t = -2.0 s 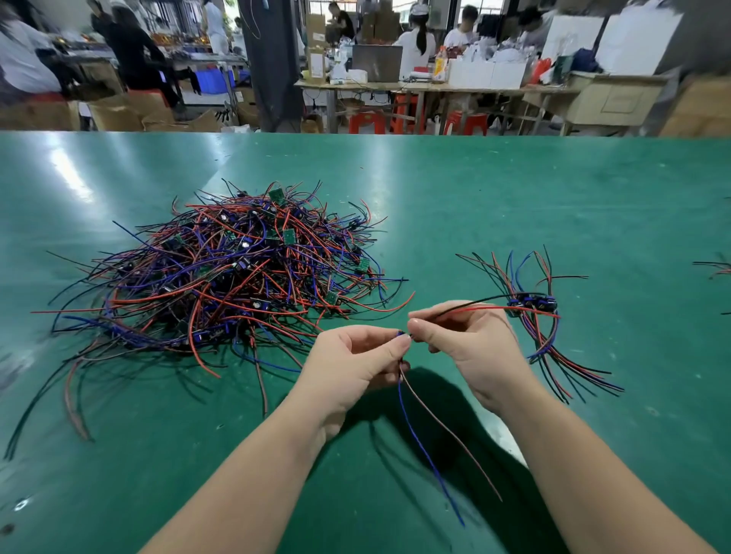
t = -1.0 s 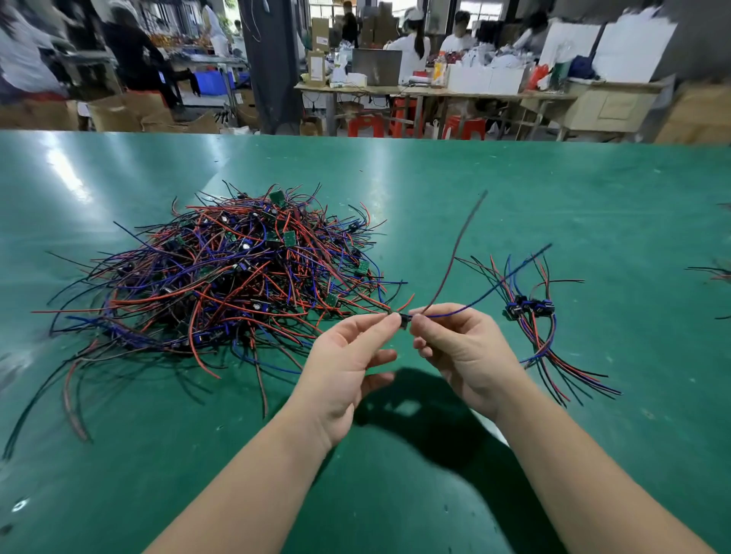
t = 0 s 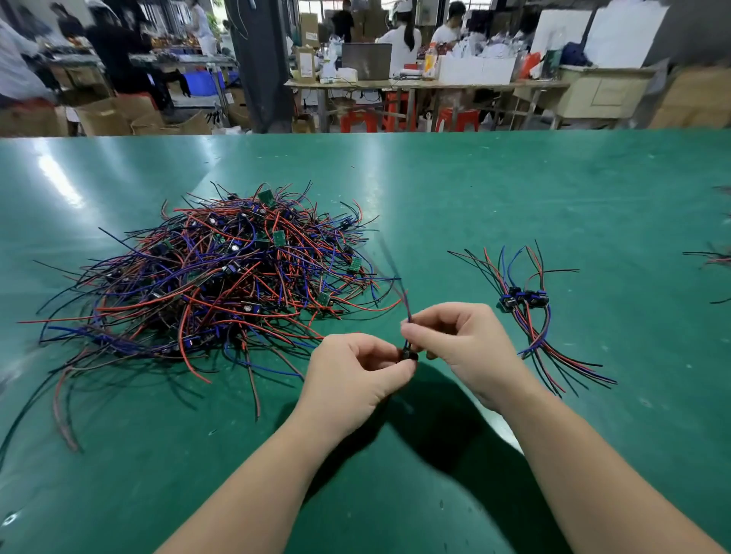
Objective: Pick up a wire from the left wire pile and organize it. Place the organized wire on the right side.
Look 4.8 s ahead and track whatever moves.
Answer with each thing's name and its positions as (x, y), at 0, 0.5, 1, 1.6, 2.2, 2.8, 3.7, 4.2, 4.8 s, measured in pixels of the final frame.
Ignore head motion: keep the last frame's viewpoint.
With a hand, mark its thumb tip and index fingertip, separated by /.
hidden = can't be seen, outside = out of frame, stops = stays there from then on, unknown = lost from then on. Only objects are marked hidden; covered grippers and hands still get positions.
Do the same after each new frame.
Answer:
wired module with red, black, blue and brown leads: (408, 352) (434, 379) (389, 332) (556, 275) (552, 287) (548, 301) stops
wired module with red, black, blue and brown leads: hidden hidden hidden hidden (323, 339) (398, 332) (397, 320) (403, 328) (399, 346)
left hand: (419, 365)/(410, 366) (436, 395)/(432, 393) (390, 333)/(388, 337) (374, 335)/(356, 353) (312, 344)/(325, 321) (395, 328)/(405, 315) (415, 327)/(400, 306) (405, 325)/(397, 326) (406, 345)/(403, 352)
right hand: (400, 332)/(404, 329) (494, 274)/(497, 284) (381, 339)/(388, 323) (560, 282)/(557, 273) (499, 281)/(488, 271) (369, 347)/(354, 322) (433, 324)/(412, 289) (418, 303)/(415, 296) (408, 346)/(395, 331)

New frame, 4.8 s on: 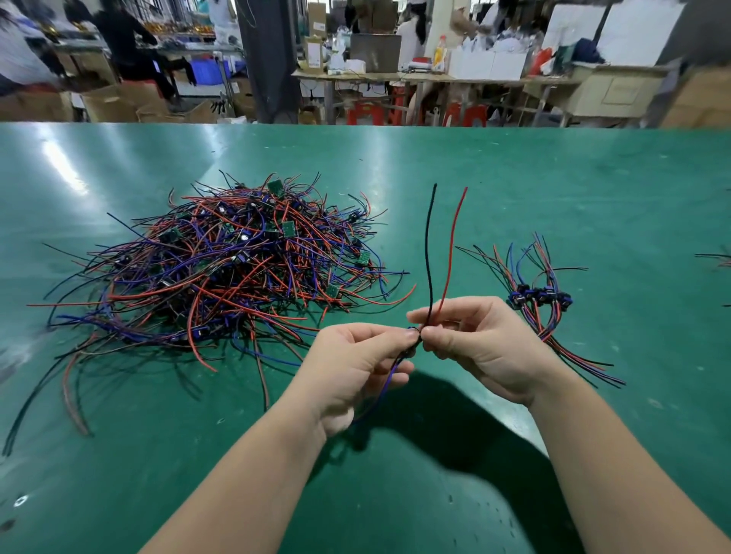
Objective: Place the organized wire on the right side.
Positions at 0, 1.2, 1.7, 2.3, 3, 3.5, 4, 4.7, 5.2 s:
wired module with red, black, blue and brown leads: (412, 339) (431, 348) (405, 303) (431, 344) (440, 355) (449, 387) (407, 320) (589, 302) (568, 300)
left hand: (419, 338)/(416, 345) (432, 349)/(447, 342) (404, 309)/(405, 307) (433, 342)/(430, 348) (433, 359)/(432, 364) (452, 387)/(445, 392) (399, 322)/(400, 324) (349, 348)/(330, 313) (360, 348)/(343, 326)
right hand: (421, 340)/(408, 324) (532, 243)/(486, 245) (423, 307)/(416, 296) (417, 322)/(412, 310) (429, 330)/(412, 330) (494, 280)/(494, 275) (396, 331)/(401, 305) (589, 299)/(593, 296) (563, 307)/(570, 297)

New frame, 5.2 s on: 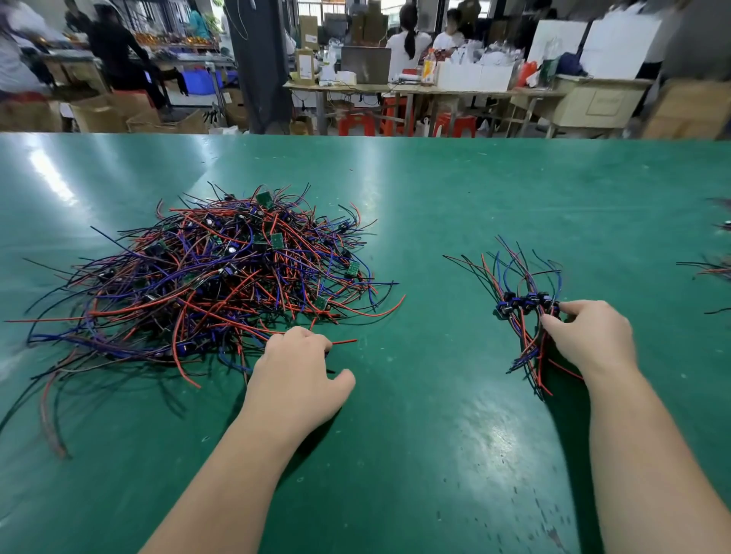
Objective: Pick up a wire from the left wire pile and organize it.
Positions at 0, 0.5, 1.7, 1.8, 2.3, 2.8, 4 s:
wired module with red, black, blue and brown leads: (553, 311) (599, 273) (562, 304) stops
wired module with red, black, blue and brown leads: hidden (324, 349) (334, 315) (358, 343) (395, 316) (398, 330) (383, 311)
left hand: (348, 361)/(331, 339) (330, 357)/(333, 325) (334, 302)/(340, 283) (361, 319)/(376, 300) (355, 323)/(354, 273) (392, 335)/(395, 339) (374, 309)/(389, 313)
right hand: (549, 317)/(557, 307) (600, 291)/(594, 275) (418, 342)/(402, 302) (350, 376)/(334, 319) (430, 296)/(409, 306) (412, 324)/(394, 302) (421, 331)/(423, 310)

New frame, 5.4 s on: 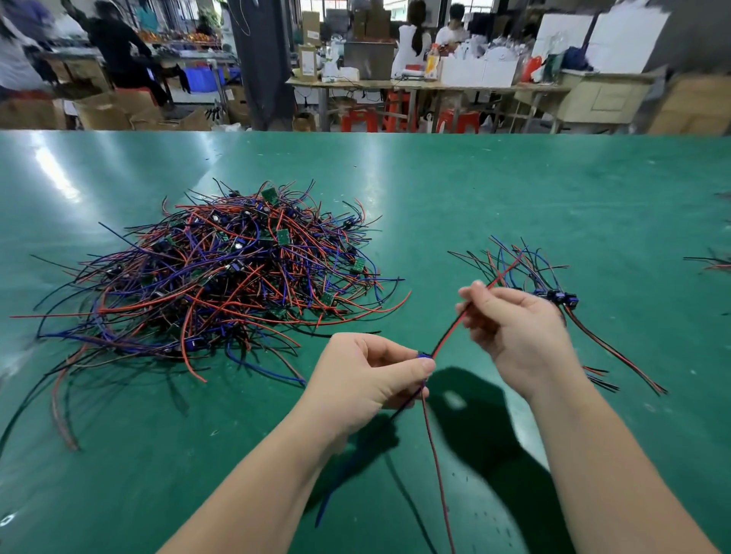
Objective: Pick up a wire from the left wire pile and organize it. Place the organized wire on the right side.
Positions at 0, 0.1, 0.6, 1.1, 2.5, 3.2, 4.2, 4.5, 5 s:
wired module with red, black, blue and brown leads: (425, 360) (430, 364) (385, 322) (476, 254) (575, 300) stops
wired module with red, black, blue and brown leads: hidden hidden hidden hidden (407, 352) (407, 319) (418, 352) (439, 369) (401, 317)
left hand: (431, 366)/(424, 372) (438, 373)/(431, 378) (390, 316)/(386, 317) (390, 326)/(405, 305) (406, 341)/(423, 335) (388, 324)/(396, 318) (423, 356)/(417, 367) (446, 369)/(440, 378) (418, 336)/(396, 324)
right hand: (468, 286)/(462, 297) (506, 274)/(495, 283) (390, 334)/(396, 306) (481, 257)/(481, 253) (383, 363)/(370, 351) (429, 307)/(418, 305) (460, 291)/(456, 294) (550, 281)/(522, 281) (414, 332)/(413, 322)

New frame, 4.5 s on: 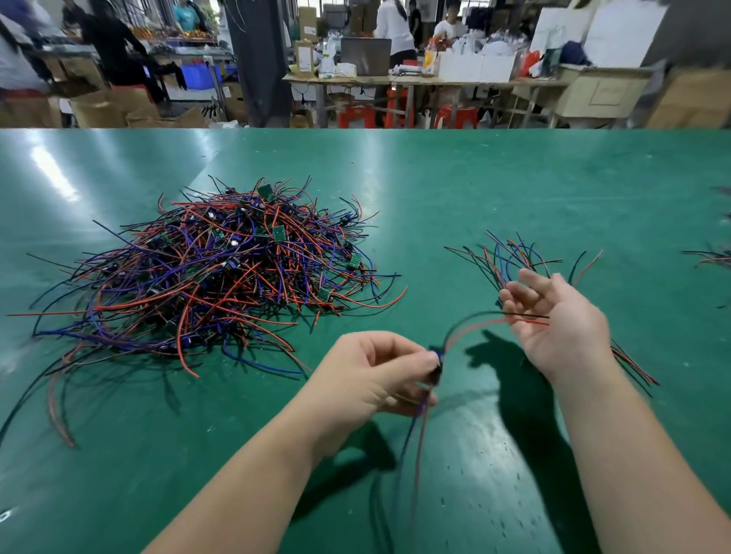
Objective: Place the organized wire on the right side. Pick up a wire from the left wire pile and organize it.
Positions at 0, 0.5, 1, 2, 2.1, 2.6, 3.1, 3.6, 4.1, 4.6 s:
wired module with red, black, blue and brown leads: (435, 363) (395, 311) (445, 333) (448, 390) (421, 351) (426, 323) (500, 300) stops
left hand: (442, 363)/(435, 372) (413, 330)/(391, 319) (424, 350)/(433, 347) (458, 402)/(443, 401) (432, 359)/(425, 362) (401, 331)/(423, 331) (346, 342)/(330, 310) (345, 320)/(333, 280) (297, 349)/(300, 300) (287, 299)/(290, 299)
right hand: (546, 276)/(518, 275) (410, 327)/(408, 316) (434, 313)/(423, 314) (519, 267)/(522, 270) (480, 275)/(486, 274) (418, 326)/(420, 313) (503, 299)/(500, 303) (387, 348)/(370, 328) (361, 350)/(354, 326) (379, 342)/(365, 336)

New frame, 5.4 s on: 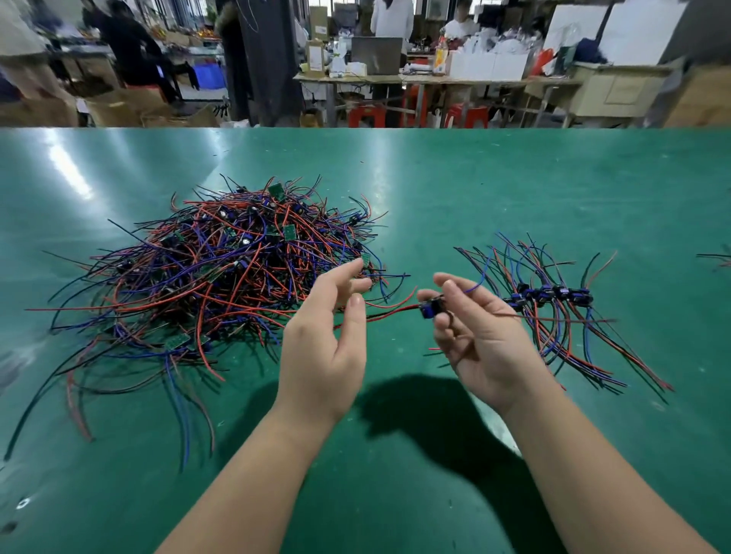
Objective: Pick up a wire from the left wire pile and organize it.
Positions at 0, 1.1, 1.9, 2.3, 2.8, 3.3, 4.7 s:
wired module with red, black, blue and brown leads: (432, 306) (414, 332) (442, 394) (393, 298) (438, 305) (414, 349) (414, 289)
left hand: (355, 293)/(367, 264) (417, 344)/(415, 337) (444, 397)/(462, 384) (382, 299)/(384, 300) (404, 330)/(420, 316) (420, 348)/(415, 350) (380, 292)/(421, 299)
right hand: (444, 290)/(436, 282) (419, 318)/(421, 318) (507, 276)/(501, 300) (428, 317)/(432, 313) (444, 295)/(441, 290) (426, 307)/(434, 307) (401, 295)/(417, 284)

